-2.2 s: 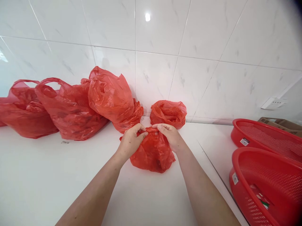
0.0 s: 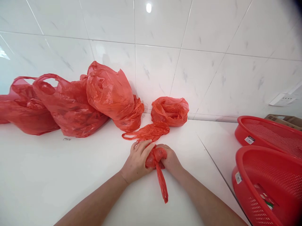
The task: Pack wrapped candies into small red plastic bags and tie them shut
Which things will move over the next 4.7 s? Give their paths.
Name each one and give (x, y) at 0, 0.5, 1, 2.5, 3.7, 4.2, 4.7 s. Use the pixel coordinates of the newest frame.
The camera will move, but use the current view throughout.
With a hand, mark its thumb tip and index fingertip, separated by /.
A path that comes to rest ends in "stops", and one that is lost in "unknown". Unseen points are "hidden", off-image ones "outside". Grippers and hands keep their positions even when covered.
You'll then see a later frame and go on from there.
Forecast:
small red plastic bag: (155, 158) (151, 164) (132, 158) (67, 153) stops
small red plastic bag: (151, 132) (151, 132) (148, 135) (142, 139) (144, 143) (143, 150) (147, 150)
left hand: (153, 160)/(155, 147) (144, 156)/(151, 151) (121, 153)/(126, 144) (140, 157)/(144, 149) (129, 148)/(130, 151) (129, 146)/(134, 147) (127, 144)/(127, 152)
right hand: (159, 154)/(154, 152) (159, 153)/(157, 144) (150, 150)/(150, 136) (158, 146)/(157, 146) (163, 144)/(166, 131) (168, 139)/(168, 137) (171, 138)/(171, 136)

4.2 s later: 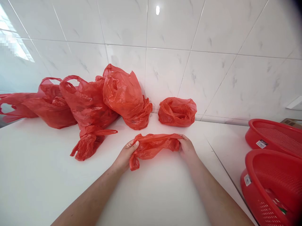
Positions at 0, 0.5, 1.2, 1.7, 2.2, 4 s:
small red plastic bag: (155, 144) (158, 144) (161, 153) (160, 151) (160, 158) (157, 156)
left hand: (140, 142)/(144, 143) (137, 140)/(137, 147) (144, 143)/(146, 150) (142, 142)/(142, 142) (156, 162)/(161, 157) (154, 159)/(159, 157)

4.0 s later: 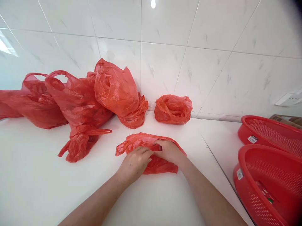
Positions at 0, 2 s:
left hand: (150, 158)/(156, 155) (135, 142)/(137, 134)

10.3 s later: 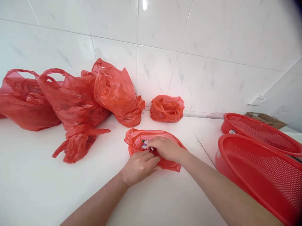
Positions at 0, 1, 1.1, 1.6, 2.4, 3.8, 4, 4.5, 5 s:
small red plastic bag: (155, 148) (156, 153) (156, 152) (157, 137) (159, 139) (163, 139) (162, 138) (160, 147) (159, 148)
red and white wrapped candies: (146, 145) (146, 145) (146, 145) (145, 135) (149, 139) hidden hidden hidden hidden
left hand: (158, 166)/(159, 164) (135, 139)/(133, 135) (135, 138)/(133, 136) (127, 134)/(127, 131) (140, 141)/(131, 128) (151, 124)/(151, 120) (147, 114)/(148, 115) (146, 120)/(143, 126) (159, 131)/(156, 121)
right hand: (155, 150)/(153, 156) (183, 157)/(182, 163) (177, 156)/(178, 164) (186, 123)/(189, 124) (175, 142)/(179, 124) (178, 119)/(181, 123) (179, 115)/(180, 121) (164, 123)/(160, 124) (156, 126)/(156, 130)

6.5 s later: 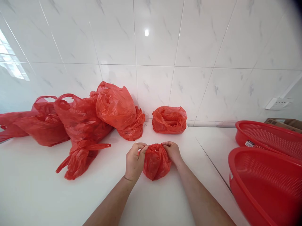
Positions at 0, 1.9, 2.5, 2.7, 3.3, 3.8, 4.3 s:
small red plastic bag: (156, 162) hidden (94, 160) (94, 160) stops

